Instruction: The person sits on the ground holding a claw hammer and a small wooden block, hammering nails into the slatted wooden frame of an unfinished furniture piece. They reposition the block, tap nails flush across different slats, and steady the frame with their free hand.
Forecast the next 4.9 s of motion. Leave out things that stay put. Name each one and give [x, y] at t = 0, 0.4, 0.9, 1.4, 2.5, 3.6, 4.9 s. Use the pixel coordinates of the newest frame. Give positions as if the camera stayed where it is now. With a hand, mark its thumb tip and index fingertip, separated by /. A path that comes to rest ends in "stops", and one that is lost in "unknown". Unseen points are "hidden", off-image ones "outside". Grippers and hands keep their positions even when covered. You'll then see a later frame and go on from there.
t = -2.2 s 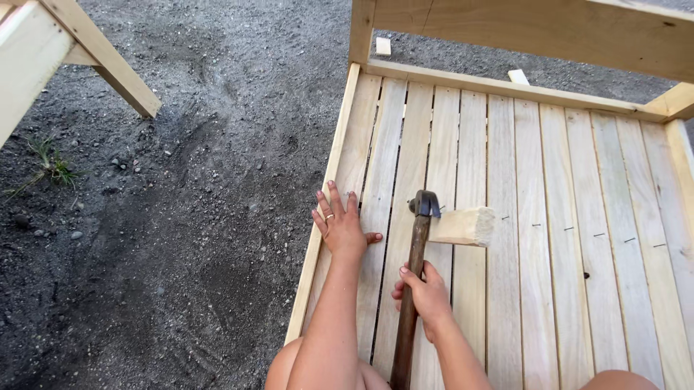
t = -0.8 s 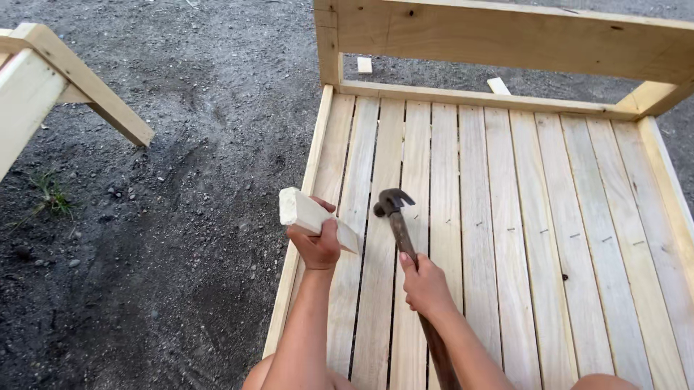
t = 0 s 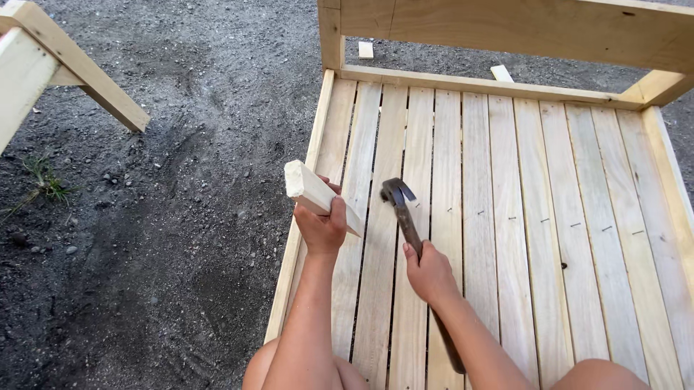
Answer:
claw hammer with wooden handle: [418, 251] [459, 284] [451, 293] [470, 290] [387, 363] [486, 331] [467, 319]
small tapered wooden block: [321, 197] [332, 194] [361, 211] [371, 220] [400, 266] [415, 268] [415, 268]
left hand: [339, 199]/[331, 184] [355, 203]/[343, 188] [380, 215]/[374, 203] [390, 222]/[383, 211] [401, 256]/[394, 250] [366, 249]/[373, 231] [388, 279]/[400, 228]
right hand: [405, 240]/[417, 255] [452, 279]/[446, 296] [444, 291]/[441, 306] [465, 294]/[453, 303] [395, 381]/[403, 361] [476, 337]/[465, 338] [459, 323]/[450, 330]

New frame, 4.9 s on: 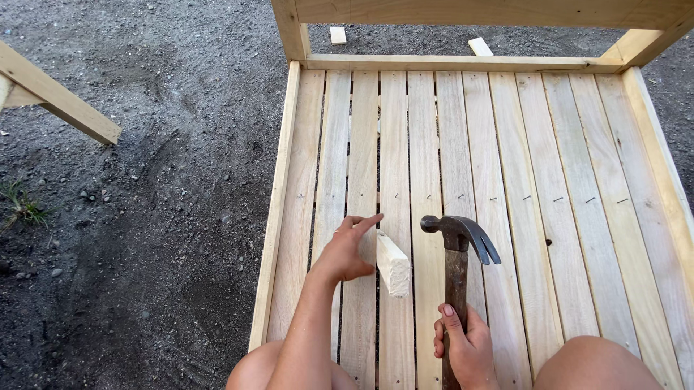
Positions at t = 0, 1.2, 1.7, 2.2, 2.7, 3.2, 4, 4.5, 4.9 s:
claw hammer with wooden handle: [455, 301] [469, 297] [467, 293] [452, 298] [450, 297] [479, 295] [512, 298] [486, 229] [486, 229]
small tapered wooden block: [391, 262] [375, 168] [283, 162] [280, 216] [322, 209] [386, 231] [415, 158] [439, 155] [439, 158]
left hand: [372, 269]/[380, 216] [368, 189]/[363, 174] [305, 154]/[281, 130] [302, 198]/[291, 194] [348, 208]/[333, 187] [407, 231]/[400, 217] [410, 168]/[404, 139] [431, 170]/[421, 134] [436, 177]/[418, 136]
right hand: [447, 306]/[440, 314] [450, 306]/[448, 311] [449, 300]/[447, 307] [443, 298]/[437, 307] [439, 300]/[439, 311] [471, 294]/[461, 302] [500, 301]/[488, 297] [466, 232]/[471, 249] [467, 232]/[482, 246]

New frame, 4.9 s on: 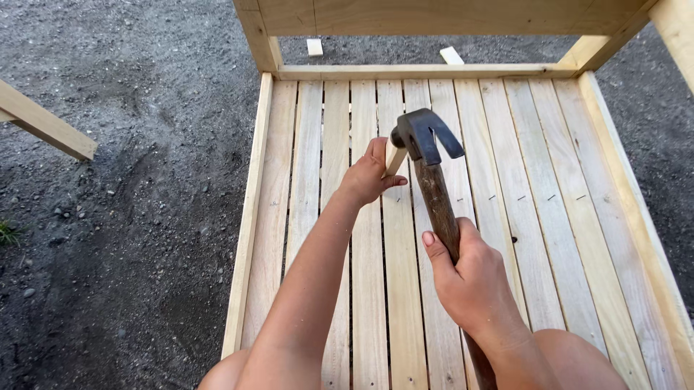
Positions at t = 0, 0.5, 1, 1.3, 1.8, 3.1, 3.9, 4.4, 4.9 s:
claw hammer with wooden handle: [445, 227] [453, 225] [452, 224] [442, 239] [423, 223] [412, 235] [423, 220] [412, 226] [408, 249]
left hand: [407, 181]/[387, 142] [405, 179]/[386, 139] [387, 191]/[351, 145] [361, 244]/[320, 214] [361, 243]/[323, 214] [365, 253]/[321, 213] [369, 264]/[322, 215] [365, 265]/[318, 218] [362, 264]/[317, 217]
right hand: [426, 230]/[443, 244] [434, 225]/[442, 245] [435, 226]/[439, 243] [436, 250]/[427, 252] [418, 234]/[416, 244] [403, 228]/[408, 239] [419, 224]/[415, 238] [403, 227]/[413, 239] [395, 233]/[406, 247]

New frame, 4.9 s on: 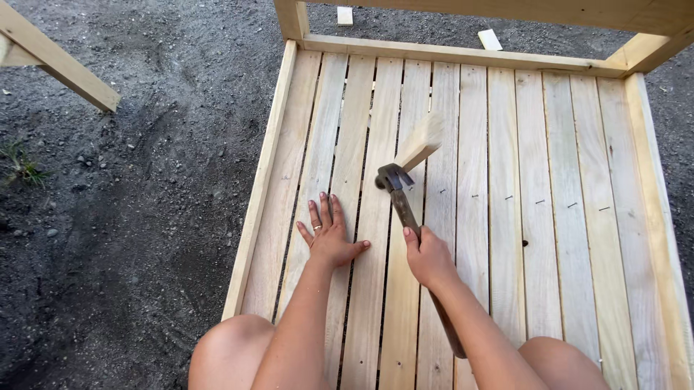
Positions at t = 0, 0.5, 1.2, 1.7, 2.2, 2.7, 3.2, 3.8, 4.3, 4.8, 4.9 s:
claw hammer with wooden handle: [418, 241] [441, 278] [450, 263] [460, 268] [456, 266] [450, 262] [448, 263] [447, 253] [467, 256] [465, 248] [454, 262]
small tapered wooden block: [420, 145] [420, 145] [340, 241] [363, 268] [367, 287] [374, 306] [411, 330] [475, 298] [454, 312] stops
left hand: [369, 248]/[330, 196] [370, 238]/[330, 187] [337, 227]/[318, 202] [370, 242]/[364, 221] [376, 242]/[369, 221] [378, 247]/[373, 227] [400, 253]/[394, 233] [440, 250]/[440, 225] [425, 248]/[422, 227] stops
right hand: [407, 223]/[416, 238] [426, 275]/[429, 282] [434, 265]/[437, 267] [454, 255]/[448, 271] [445, 249]/[447, 267] [440, 248]/[449, 262] [439, 250]/[445, 264] [434, 261]/[439, 259] [459, 247]/[454, 263] [450, 237]/[449, 253] [447, 243]/[446, 260]

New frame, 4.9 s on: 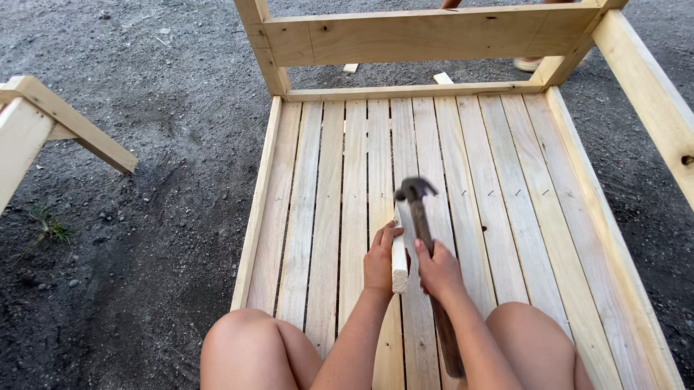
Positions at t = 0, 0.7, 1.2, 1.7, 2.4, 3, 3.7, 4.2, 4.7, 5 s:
claw hammer with wooden handle: [428, 255] [430, 259] [420, 241] [389, 255] [399, 227] [384, 247] [451, 209] [428, 225] [413, 248] [416, 260]
small tapered wooden block: [398, 251] [400, 252] [385, 278] stops
left hand: [403, 251]/[399, 231] [403, 250]/[401, 230] [357, 248]/[355, 232] [346, 242]/[336, 219] [340, 250]/[328, 226] [335, 251]/[322, 228] stops
right hand: [419, 238]/[422, 255] [420, 246]/[421, 262] [398, 254]/[404, 240] [373, 253]/[379, 262] [380, 235]/[396, 232] [373, 235]/[380, 244] [445, 205]/[442, 217] [419, 224]/[423, 236] [398, 232]/[411, 246] [406, 252]/[415, 267]

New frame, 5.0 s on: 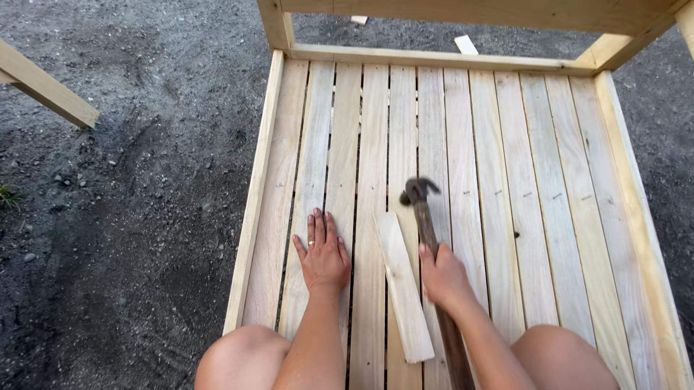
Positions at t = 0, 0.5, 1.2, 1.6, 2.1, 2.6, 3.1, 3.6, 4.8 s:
claw hammer with wooden handle: [432, 258] [441, 265] [434, 262] [437, 270] [483, 227] [456, 225] [446, 273] [499, 267] [598, 264]
small tapered wooden block: [402, 285] [402, 285] [402, 285] [402, 285] [402, 285] [402, 285] [402, 285] [413, 261] [524, 108]
left hand: [337, 241]/[325, 213] [341, 238]/[328, 210] [341, 240]/[329, 212] [341, 239]/[329, 211] [341, 239]/[329, 211] [340, 237]/[327, 210] [359, 260]/[386, 225] [411, 265]/[420, 225] [549, 93]/[510, 65]
right hand: [421, 248]/[429, 264] [425, 249]/[431, 265] [422, 244]/[430, 263] [424, 251]/[429, 267] [472, 234]/[468, 247] [447, 214]/[447, 228] [430, 258]/[433, 264] [480, 254]/[483, 250] [577, 259]/[578, 244]

